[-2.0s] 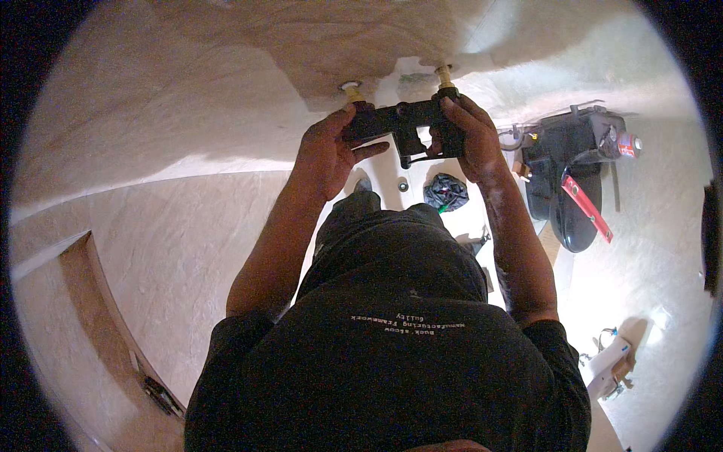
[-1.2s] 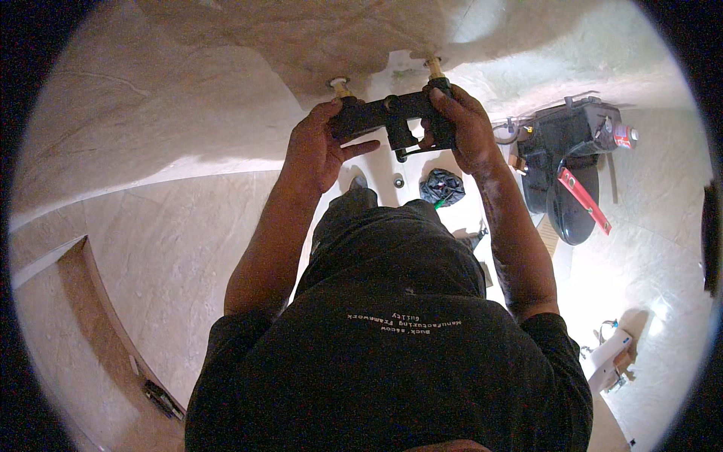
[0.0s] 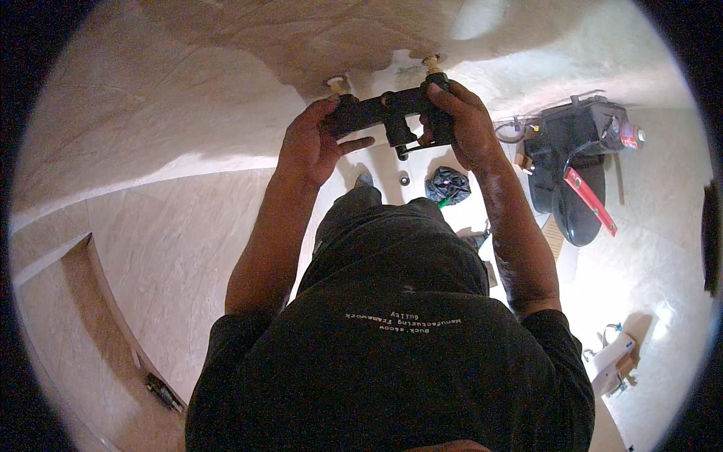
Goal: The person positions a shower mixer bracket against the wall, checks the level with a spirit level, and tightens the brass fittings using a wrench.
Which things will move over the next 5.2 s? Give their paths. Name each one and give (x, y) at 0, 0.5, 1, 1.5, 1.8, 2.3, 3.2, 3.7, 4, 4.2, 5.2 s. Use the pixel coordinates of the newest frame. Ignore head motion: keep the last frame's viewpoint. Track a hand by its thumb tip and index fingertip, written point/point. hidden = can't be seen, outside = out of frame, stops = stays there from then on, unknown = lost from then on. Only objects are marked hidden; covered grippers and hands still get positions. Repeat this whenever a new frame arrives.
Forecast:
left hand: (330, 99)/(349, 97) (338, 98)/(354, 101) (335, 98)/(353, 98) (343, 93)/(358, 98) (342, 96)/(359, 100) (341, 96)/(354, 99) (334, 98)/(352, 100) (343, 99)/(354, 100) stops

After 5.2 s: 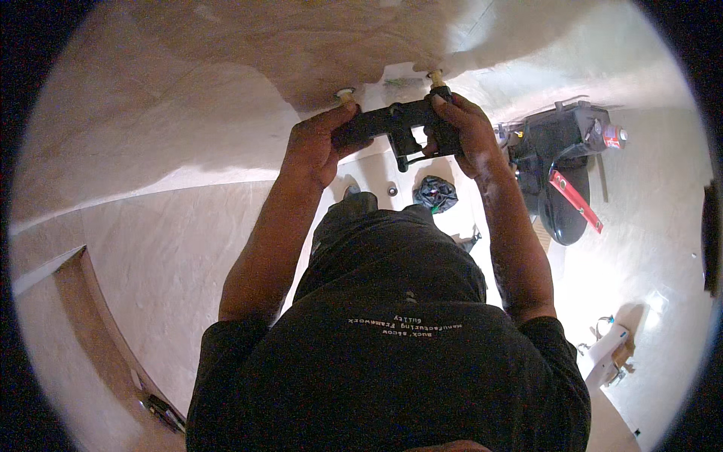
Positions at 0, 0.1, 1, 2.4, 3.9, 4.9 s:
left hand: (351, 106)/(355, 108) (347, 103)/(354, 109) (352, 104)/(358, 109) (342, 105)/(357, 105) (375, 129)/(370, 118) (344, 105)/(357, 106)

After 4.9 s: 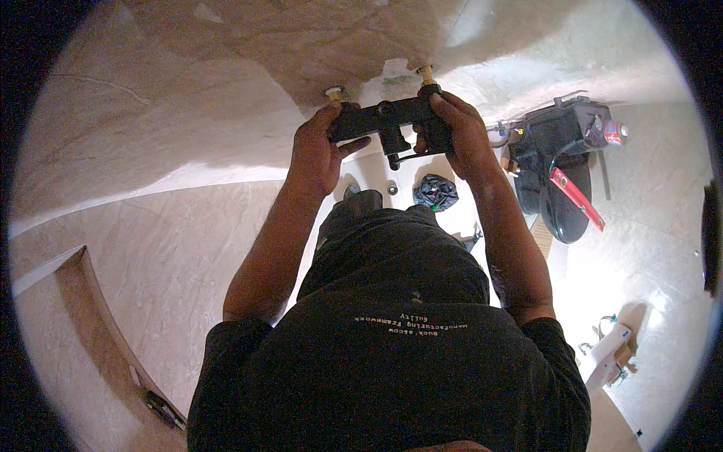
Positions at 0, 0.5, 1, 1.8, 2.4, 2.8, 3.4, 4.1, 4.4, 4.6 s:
green-handled screwdriver: (435, 207) (435, 207) (435, 207) (435, 207) (435, 207) (435, 207) (443, 206) (484, 228) (500, 175) (484, 156)
left hand: (335, 104)/(348, 105) (393, 154)/(374, 119) (399, 162)/(382, 116) (406, 171)/(394, 152) (377, 230)/(380, 217) (340, 278)/(337, 246) (345, 286)/(335, 251) (371, 209)/(376, 209) (391, 178)/(404, 176) (397, 169)/(417, 168)
right hand: (434, 99)/(420, 101) (434, 97)/(419, 100) (444, 98)/(424, 104) (418, 142)/(413, 101) (423, 172)/(425, 161) (413, 252)/(413, 253) (428, 210)/(433, 211) (460, 238)/(461, 239) (463, 177)/(458, 171) (455, 157)/(449, 151)

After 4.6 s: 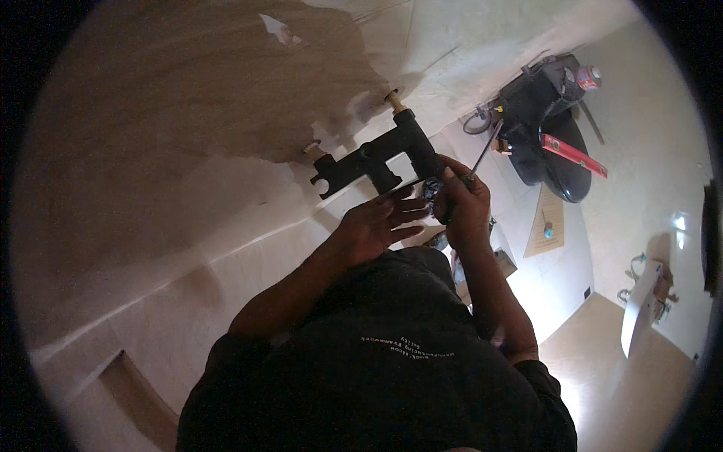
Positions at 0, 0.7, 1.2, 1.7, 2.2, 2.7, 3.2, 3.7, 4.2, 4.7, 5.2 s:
green-handled screwdriver: (472, 173) (428, 216) (339, 193) (340, 187) (335, 185) (338, 185) (393, 163) (404, 147) (401, 148) (422, 155) (460, 178)
right hand: (445, 171)/(438, 165) (444, 206)/(443, 187) (378, 211)/(378, 191) (370, 202)/(378, 193) (367, 204)/(374, 193) (362, 196)/(373, 189) (413, 174)/(423, 175) (423, 157)/(434, 162) (420, 159)/(431, 165) (426, 162)/(442, 163) (447, 164)/(435, 155)

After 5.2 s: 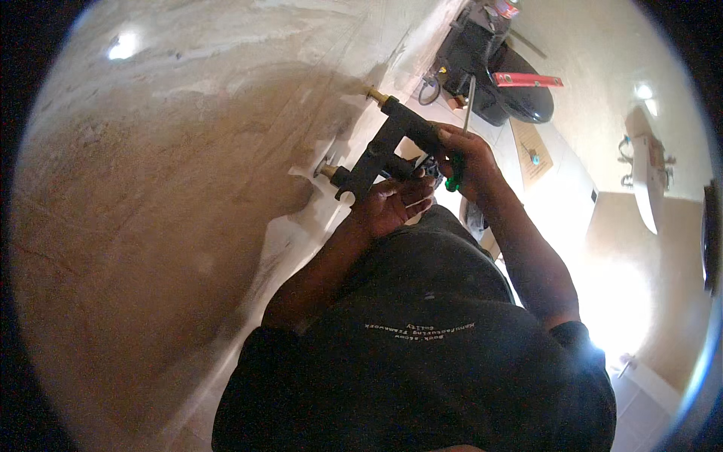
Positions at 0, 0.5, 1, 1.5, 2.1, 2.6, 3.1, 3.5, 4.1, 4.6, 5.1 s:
red spirit level: (529, 79) (529, 79) (529, 79) (529, 79) (529, 79) (529, 79) (525, 80) (521, 78) (529, 133) (430, 138) (412, 159)
green-handled screwdriver: (463, 138) (466, 126) (458, 117) (488, 163) (528, 160) (519, 69) stops
left hand: (399, 180)/(420, 172) (424, 196)/(428, 185) (432, 172)/(423, 152) (422, 178)/(415, 152) (386, 190)/(379, 172) (357, 224)/(347, 209) (348, 237)/(344, 217) (362, 234)/(356, 216) (402, 175)/(400, 161) (414, 155)/(418, 141) (422, 156)/(425, 139)
right hand: (441, 132)/(425, 130) (441, 126)/(419, 120) (440, 123)/(412, 118) (473, 160)/(472, 164) (516, 167)/(515, 167) (520, 74)/(514, 69) (529, 84)/(522, 72) (528, 88)/(522, 73) (548, 151)/(532, 138) (459, 119)/(420, 92) (407, 167)/(366, 151)

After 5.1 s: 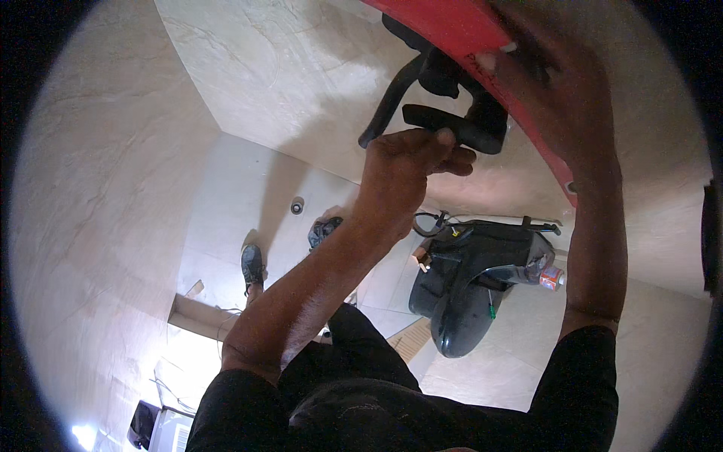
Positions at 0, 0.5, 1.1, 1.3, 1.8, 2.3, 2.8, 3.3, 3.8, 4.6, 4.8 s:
red spirit level: (497, 62) (506, 59) (498, 59) (498, 59) (498, 59) (498, 59) (498, 59) (498, 59) (494, 59) (483, 65) (477, 62)
left hand: (452, 130)/(460, 147) (449, 131)/(464, 142) (439, 134)/(449, 146) (437, 133)/(448, 147) outside outside outside outside outside (389, 6)/(440, 8) (380, 6)/(433, 7)
right hand: (483, 56)/(488, 11) (502, 83)/(537, 17) (495, 140)/(490, 111) (489, 141)/(489, 114) (486, 138)/(482, 118) (473, 135)/(459, 117) (484, 148)/(460, 130) (484, 145)/(463, 127) (477, 151)/(470, 133) stops

